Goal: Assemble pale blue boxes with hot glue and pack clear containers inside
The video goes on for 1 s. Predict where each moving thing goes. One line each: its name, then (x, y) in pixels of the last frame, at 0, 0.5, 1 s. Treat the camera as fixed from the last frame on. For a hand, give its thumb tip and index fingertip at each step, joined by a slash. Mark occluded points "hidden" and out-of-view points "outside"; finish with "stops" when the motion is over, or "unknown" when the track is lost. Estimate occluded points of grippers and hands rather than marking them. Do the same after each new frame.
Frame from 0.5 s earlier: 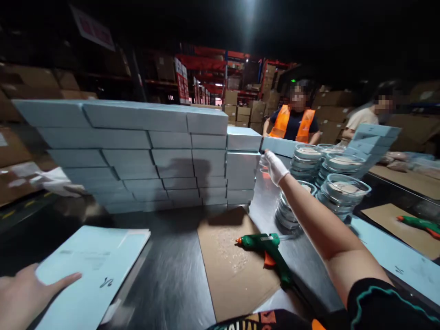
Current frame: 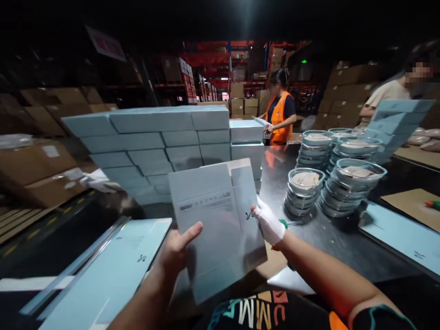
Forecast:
pale blue printed carton blank: (219, 226) (239, 229) (232, 225)
left hand: (192, 218)/(192, 228) (232, 226)/(198, 199) (228, 235)/(218, 211)
right hand: (250, 203)/(236, 195) (266, 215)/(243, 195) (250, 202)/(241, 201)

